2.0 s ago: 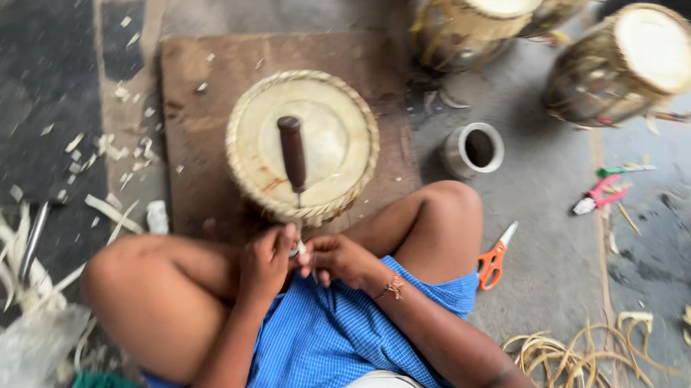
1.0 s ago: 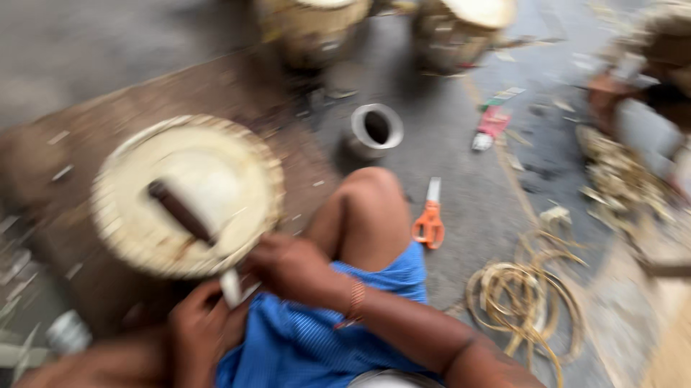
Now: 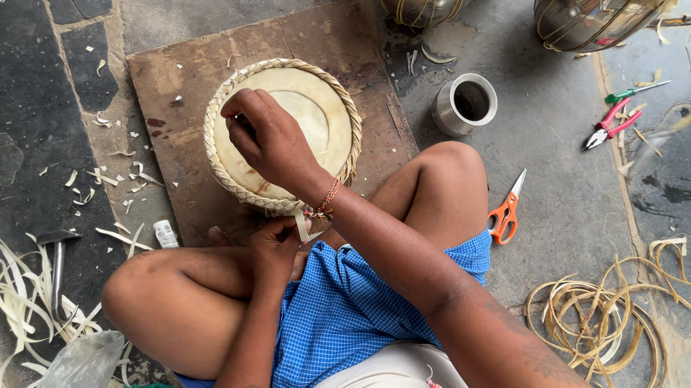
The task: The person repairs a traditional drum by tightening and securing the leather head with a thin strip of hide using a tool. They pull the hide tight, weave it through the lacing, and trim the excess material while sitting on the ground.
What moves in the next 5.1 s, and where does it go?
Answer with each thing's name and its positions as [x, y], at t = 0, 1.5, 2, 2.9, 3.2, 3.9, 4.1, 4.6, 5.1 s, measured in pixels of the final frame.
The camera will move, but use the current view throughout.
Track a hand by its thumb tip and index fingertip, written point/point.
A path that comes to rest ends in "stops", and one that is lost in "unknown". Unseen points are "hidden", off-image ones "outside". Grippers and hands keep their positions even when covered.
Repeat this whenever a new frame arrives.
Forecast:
awl with dark wooden handle: [246, 127] [312, 75] [359, 266] hidden hidden [331, 243] [367, 261] [338, 182] [326, 168]
thin pale hide strip: [303, 227] [305, 212] [313, 183] [323, 196] [320, 192] [324, 209] [332, 204] [317, 186] [316, 183]
left hand: [305, 226]/[304, 222] [299, 220]/[318, 208] [302, 212]/[297, 192] [317, 213]/[299, 200] [315, 211]/[298, 206] [320, 202]/[308, 203] [322, 202]/[310, 203] [319, 193]/[306, 191] [318, 191]/[306, 193]
right hand: [232, 126]/[231, 115] [304, 14]/[289, 29] [333, 295]/[318, 276] [313, 203]/[314, 191] [316, 181]/[318, 177] [355, 240]/[353, 230] [389, 285]/[373, 247] [376, 156]/[391, 134] [345, 164]/[371, 121]

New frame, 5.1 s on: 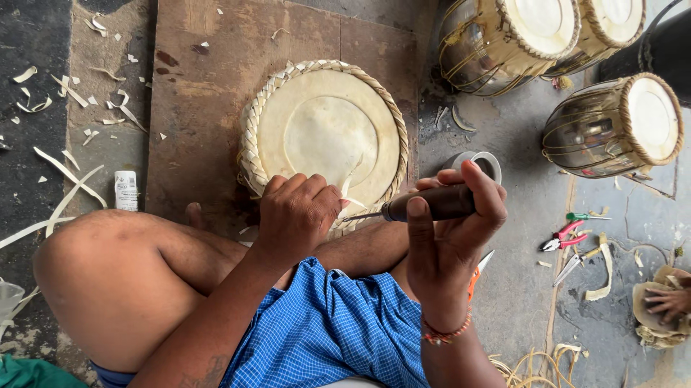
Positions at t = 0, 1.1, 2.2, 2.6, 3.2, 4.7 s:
awl with dark wooden handle: [416, 207] [400, 253] [357, 280] [365, 302] [365, 302] [346, 267]
thin pale hide strip: [349, 194] [342, 213] [346, 198] [350, 224] [343, 222] [333, 202]
left hand: [347, 202]/[334, 198] [328, 229]/[328, 215] [347, 205]/[344, 194] [348, 220]/[347, 216] [352, 234]/[344, 238] [341, 202]/[329, 206]
right hand: [413, 202]/[468, 176] [421, 270]/[390, 233] [367, 285]/[357, 255] [366, 239]/[360, 235] [357, 247]/[361, 239] [327, 273]/[341, 233]

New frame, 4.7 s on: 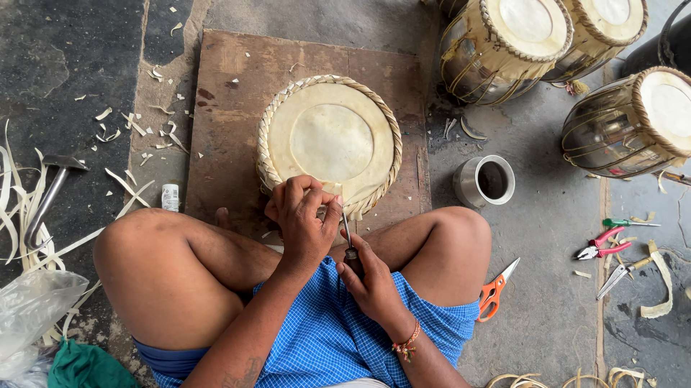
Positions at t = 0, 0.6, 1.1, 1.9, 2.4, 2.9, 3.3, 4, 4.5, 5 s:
awl with dark wooden handle: [353, 259] [388, 296] [348, 282] [348, 282] [348, 296] [481, 191] [426, 168] [415, 235] [411, 261] [385, 267]
thin pale hide strip: [336, 200] [337, 205] [344, 214] [339, 222] [360, 243] [360, 241] [359, 233] [358, 236] [359, 234] [358, 227]
left hand: [343, 199]/[332, 204] [341, 204]/[336, 202] [340, 214]/[338, 199] [333, 220]/[333, 199] [342, 230]/[342, 211] [342, 233]/[340, 218] [346, 226]/[343, 214] stops
right hand: [337, 267]/[347, 230] [389, 303]/[377, 281] [352, 225]/[358, 230] [360, 223]/[348, 238] [371, 299]/[367, 275] [514, 179]/[513, 140] [459, 171]/[467, 141] [426, 264]/[426, 229] [409, 285]/[403, 245] [387, 280]/[390, 246]

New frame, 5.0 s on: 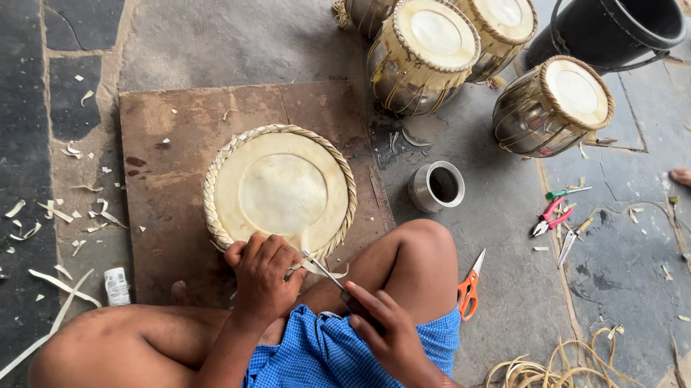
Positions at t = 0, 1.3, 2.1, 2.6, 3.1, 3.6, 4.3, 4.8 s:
awl with dark wooden handle: [354, 302] [331, 311] [331, 311] [331, 311] [321, 300] [326, 302] [329, 292] [331, 292]
thin pale hide strip: [318, 269] [304, 259] [314, 264] [310, 262] [308, 260] [306, 260] [298, 243] [297, 242]
left hand: [305, 270]/[297, 262] [307, 262]/[304, 266] [314, 254]/[302, 258] [305, 255]/[293, 256] [300, 252]/[290, 254] [298, 250]/[289, 254] [292, 236]/[282, 241] [290, 233]/[281, 236]
right hand: [359, 314]/[354, 279] [315, 270]/[314, 274] outside [398, 303]/[385, 250] [312, 316]/[315, 276] [317, 313]/[313, 281] [320, 301]/[310, 274] [325, 298]/[309, 276]

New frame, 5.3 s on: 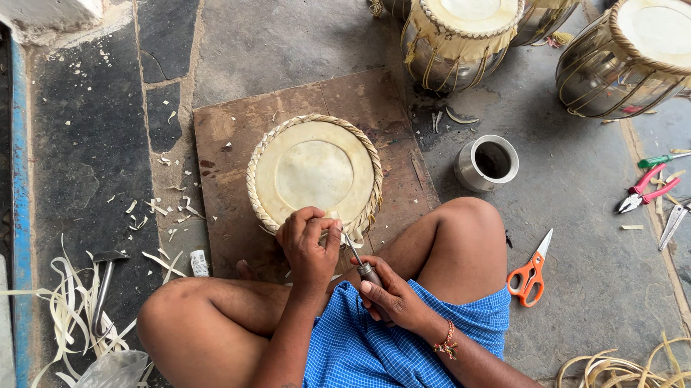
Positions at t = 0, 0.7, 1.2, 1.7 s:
awl with dark wooden handle: [368, 275] [359, 327] [362, 320] [362, 320]
thin pale hide strip: [343, 233] [346, 258] [339, 246] [348, 261]
left hand: [340, 223]/[332, 224] [330, 256]/[334, 236] [333, 252]/[336, 236] [334, 259]/[335, 245]
right hand: [363, 284]/[354, 262] [378, 321]/[362, 311] [341, 256]/[349, 246] [363, 263]/[369, 267]

